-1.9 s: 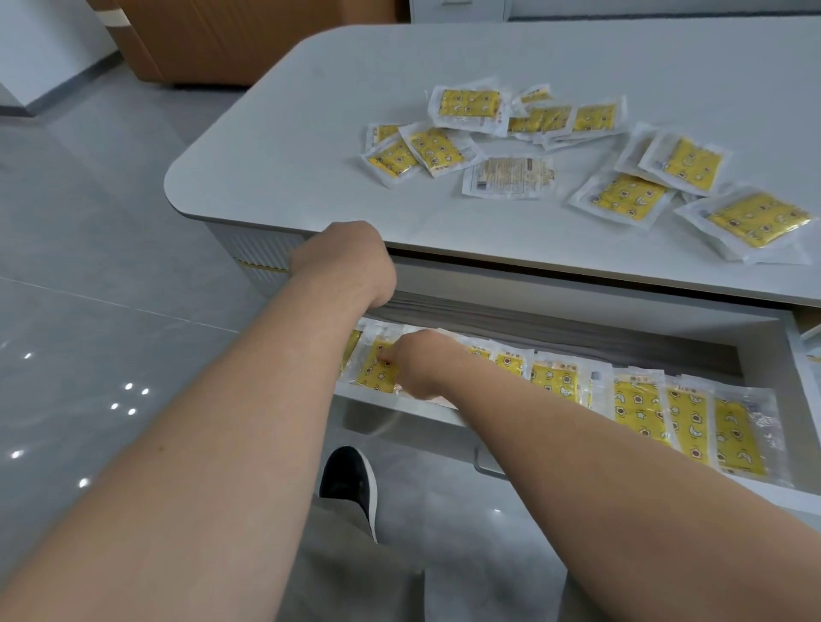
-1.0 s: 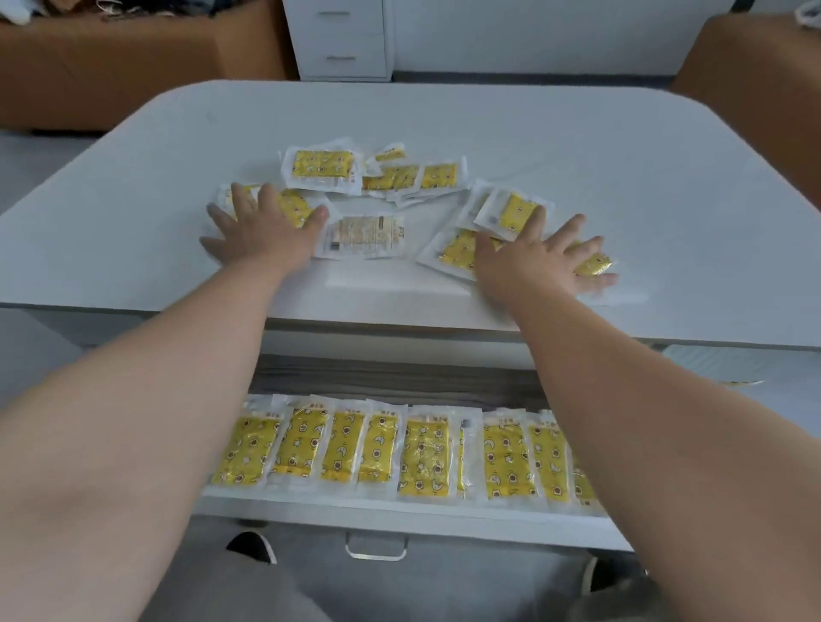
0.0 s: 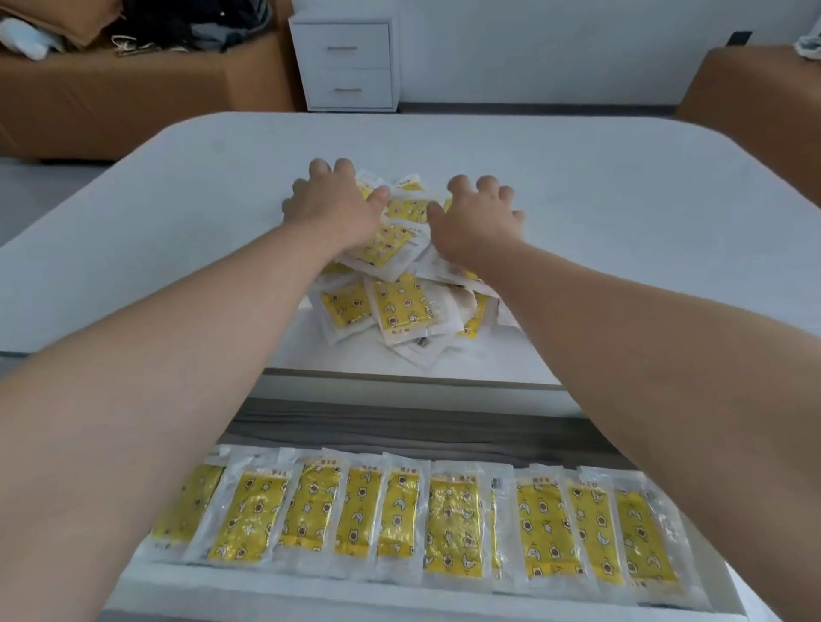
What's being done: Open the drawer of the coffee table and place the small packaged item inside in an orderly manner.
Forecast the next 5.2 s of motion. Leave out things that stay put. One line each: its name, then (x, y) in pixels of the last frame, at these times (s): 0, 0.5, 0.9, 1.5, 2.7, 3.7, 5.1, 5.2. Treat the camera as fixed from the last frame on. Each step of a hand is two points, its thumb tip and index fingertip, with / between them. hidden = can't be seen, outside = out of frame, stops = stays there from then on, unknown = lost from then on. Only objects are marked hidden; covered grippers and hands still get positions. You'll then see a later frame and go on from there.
yellow sachet with clear edges: hidden hidden hidden hidden hidden (360, 298) (291, 497) (292, 504)
yellow sachet with clear edges: hidden hidden hidden hidden (517, 278) (523, 287) (401, 500) (396, 503)
yellow sachet with clear edges: (346, 304) (346, 304) (346, 304) (396, 336) (429, 335) stops
yellow sachet with clear edges: hidden hidden (341, 259) (396, 254) stops
yellow sachet with clear edges: hidden hidden (447, 249) (480, 237) stops
yellow sachet with clear edges: hidden hidden hidden (581, 265) (545, 266) stops
left hand: (383, 189)/(344, 173) (365, 207)/(370, 203) (296, 231)/(299, 238) (378, 294)/(343, 282) (401, 306)/(402, 288) (364, 309)/(328, 268) (290, 497)/(286, 476) (289, 507)/(289, 483)
right hand: (437, 203)/(455, 188) (402, 205)/(404, 190) (488, 241)/(495, 227) (529, 269)/(567, 261) (575, 326)/(580, 343) (534, 315)/(538, 294) (405, 474)/(410, 451) (404, 478)/(413, 442)

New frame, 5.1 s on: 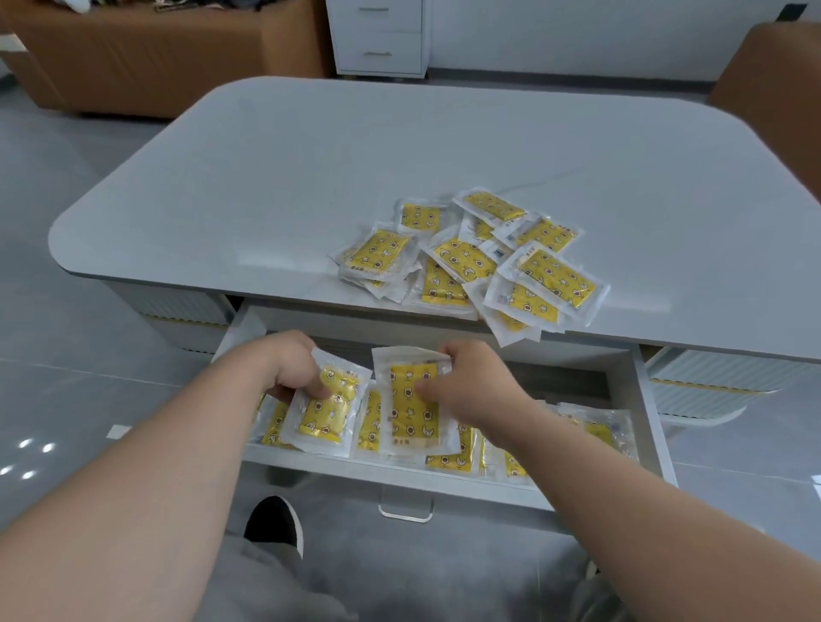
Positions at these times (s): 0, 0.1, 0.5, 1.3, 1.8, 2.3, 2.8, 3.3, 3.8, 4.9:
yellow sachet with clear edges: (414, 401) (410, 408) (387, 416) (370, 426) (371, 418) stops
yellow sachet with clear edges: (557, 277) (557, 277) (557, 277) (557, 277) (557, 277) (557, 273) (555, 265) (593, 240) (628, 243) (516, 262)
yellow sachet with clear edges: (532, 304) (532, 304) (532, 304) (532, 304) (532, 304) (532, 304) (532, 304) (537, 301) (535, 300) (453, 305)
left hand: (327, 402)/(324, 388) (326, 410)/(325, 395) (332, 414)/(326, 372) (341, 348)/(326, 319) (422, 282)/(413, 263) (522, 314)/(520, 274) (539, 288)/(501, 259) (549, 294)/(506, 266) (527, 293)/(499, 237) (434, 282)/(431, 243)
right hand: (418, 387)/(423, 372) (416, 392)/(425, 370) (392, 404)/(407, 376) (374, 415)/(398, 372) (492, 281)/(502, 298) (552, 279)/(578, 257) (546, 278)/(579, 246) (582, 254)/(593, 242) (609, 253)/(619, 244) (522, 273)/(509, 256)

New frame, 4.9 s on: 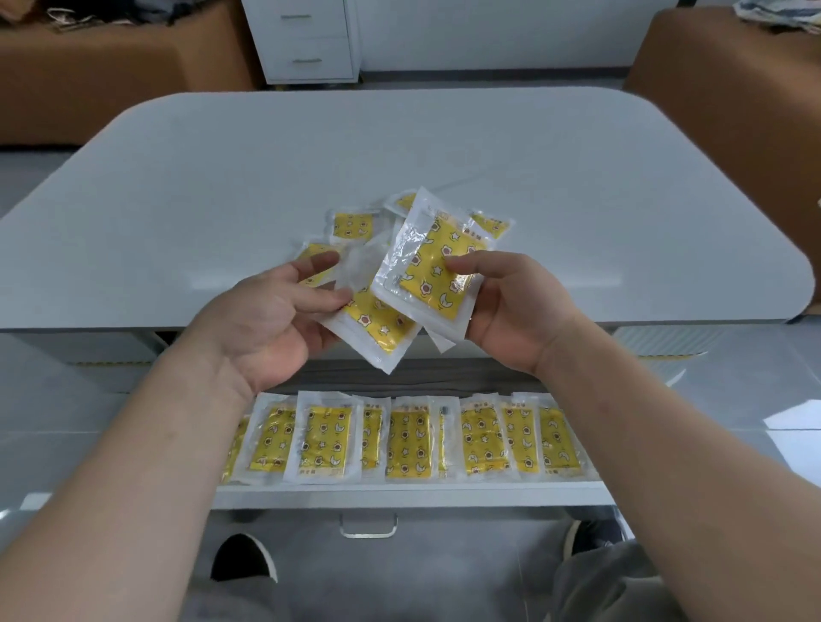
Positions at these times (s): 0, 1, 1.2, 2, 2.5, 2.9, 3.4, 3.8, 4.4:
yellow sachet with clear edges: (437, 264) (383, 436) (377, 450) stops
yellow sachet with clear edges: (376, 317) (274, 399) (287, 396) (386, 410) (436, 435) (437, 448) stops
yellow sachet with clear edges: (459, 307) (459, 307) (459, 307) (459, 307) (459, 307) (459, 307) (459, 307) (477, 286) (500, 267)
yellow sachet with clear edges: (392, 263) (392, 263) (392, 263) (392, 263) (392, 263) (392, 263) (392, 263) (406, 270) (418, 265)
left hand: (351, 296)/(349, 255) (259, 362)/(293, 363) (263, 364)/(310, 358) (361, 414)/(388, 377) (348, 370)/(364, 357) (362, 345)/(364, 343) (368, 299)/(372, 307) (373, 294)/(387, 266) (412, 272)/(427, 253)
right hand: (444, 275)/(433, 258) (378, 433)/(401, 401) (376, 448)/(405, 387) (399, 401)/(397, 406) (436, 424)/(450, 383) (436, 434)/(454, 386) (424, 324)/(401, 359) (464, 276)/(461, 299) (531, 254)/(560, 267)

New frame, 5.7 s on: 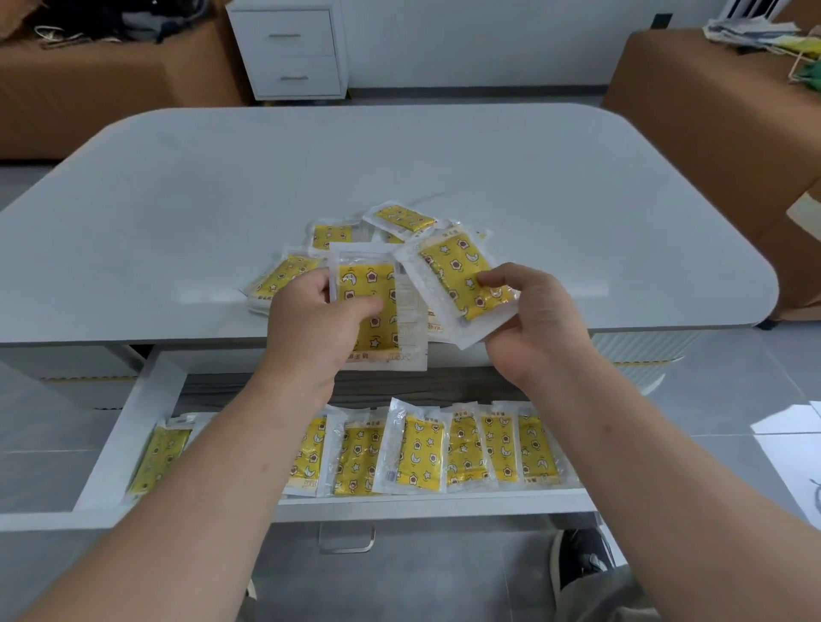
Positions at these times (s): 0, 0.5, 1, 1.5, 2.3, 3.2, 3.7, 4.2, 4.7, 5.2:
yellow sachet with clear edges: (462, 274) (459, 319) (476, 430) (455, 453) stops
yellow sachet with clear edges: (372, 308) (391, 309) (374, 310) (407, 348) (498, 441) stops
yellow sachet with clear edges: (427, 314) (427, 314) (427, 314) (427, 314) (427, 314) (427, 314) (416, 319) (462, 274) (481, 322) (537, 384)
yellow sachet with clear edges: (360, 297) (360, 297) (360, 297) (360, 297) (360, 297) (360, 297) (362, 291) (373, 309) (378, 313) (445, 378)
left hand: (380, 304)/(375, 278) (392, 297)/(394, 277) (374, 298)/(372, 286) (400, 336)/(389, 315) (500, 441)/(473, 413) (365, 308)/(365, 288) (368, 332)/(370, 283) (374, 317)/(375, 317) (400, 329)/(360, 272) (462, 363)/(462, 346)
right hand: (468, 292)/(480, 274) (450, 307)/(458, 299) (464, 423)/(486, 411) (450, 444)/(484, 438) (540, 375)/(568, 388) (425, 309)/(448, 311) (439, 339)/(427, 321) (472, 259)/(476, 248) (481, 306)/(474, 289) (530, 371)/(519, 350)

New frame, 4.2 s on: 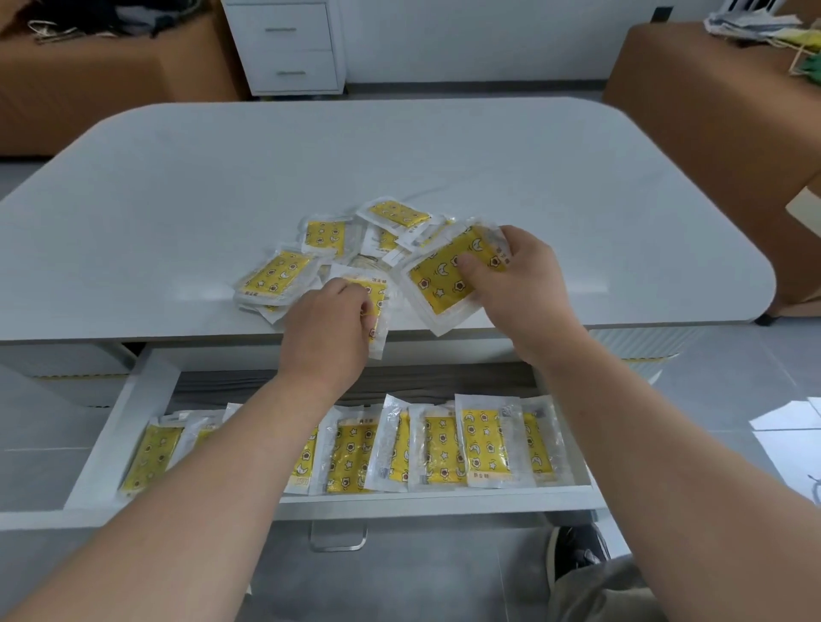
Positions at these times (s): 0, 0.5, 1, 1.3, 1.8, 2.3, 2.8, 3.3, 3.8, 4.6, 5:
yellow sachet with clear edges: (453, 269) (472, 318) (530, 380) (521, 435) (529, 446) (537, 440) stops
yellow sachet with clear edges: (364, 305) (371, 310) (438, 375) (433, 386) (448, 394) (476, 427) (499, 444) (490, 450) stops
yellow sachet with clear edges: (438, 269) (438, 269) (438, 269) (438, 269) (438, 269) (438, 269) (438, 269) (438, 269) (438, 269) (432, 309) (438, 292)
yellow sachet with clear edges: hidden hidden (362, 282) (362, 282) (362, 282) (362, 282) (362, 282) (362, 282) (375, 280) (374, 303) (381, 305)
left hand: (366, 313)/(367, 314) (391, 325)/(351, 268) (453, 360)/(453, 342) (442, 384)/(432, 352) (445, 387)/(441, 362) (478, 420)/(472, 394) (502, 435)/(495, 391) (496, 412)/(475, 378) (408, 327)/(370, 264) (351, 351)/(367, 317) (365, 333)/(373, 316)
right hand: (463, 254)/(468, 243) (472, 302)/(466, 284) (523, 368)/(512, 347) (514, 421)/(499, 401) (527, 431)/(504, 388) (555, 397)/(532, 374) (563, 394)/(545, 386) (538, 374)/(541, 377) (421, 300)/(445, 276) (451, 337)/(451, 300) (463, 307)/(450, 283)

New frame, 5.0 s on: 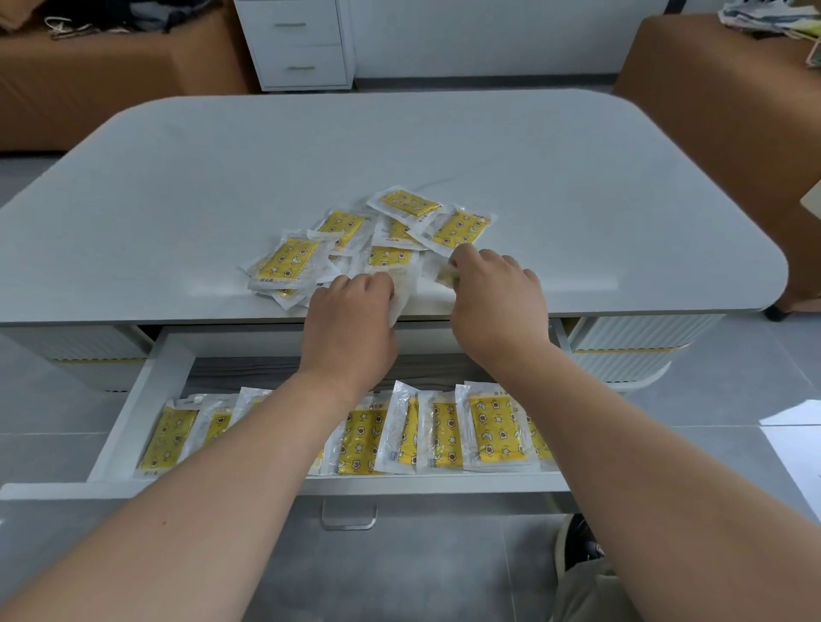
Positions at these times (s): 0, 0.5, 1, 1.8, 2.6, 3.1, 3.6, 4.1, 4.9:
yellow sachet with clear edges: (449, 276) (464, 275) (471, 380) (444, 433) stops
yellow sachet with clear edges: (393, 290) (407, 290) (395, 349) (393, 399) (403, 432) (398, 426) stops
yellow sachet with clear edges: (390, 258) (390, 258) (390, 258) (390, 258) (390, 258) (390, 258) (389, 284) (397, 288) (409, 279)
yellow sachet with clear edges: (289, 259) (289, 259) (289, 259) (289, 259) (289, 259) (289, 259) (292, 261) (306, 269) (306, 264)
left hand: (377, 317)/(385, 300) (390, 292)/(379, 260) (381, 360)/(396, 325) (383, 398)/(396, 376) (401, 437)/(379, 398) (352, 278)/(331, 263) (335, 280)/(293, 264) (297, 298)/(291, 277) (306, 291)/(264, 233)
right hand: (474, 291)/(460, 268) (457, 260)/(475, 239) (479, 376)/(466, 343) (445, 425)/(442, 367) (444, 401)/(430, 367) (397, 312)/(410, 274) (372, 326)/(387, 273) (394, 299)/(408, 282) (408, 286)/(419, 231)

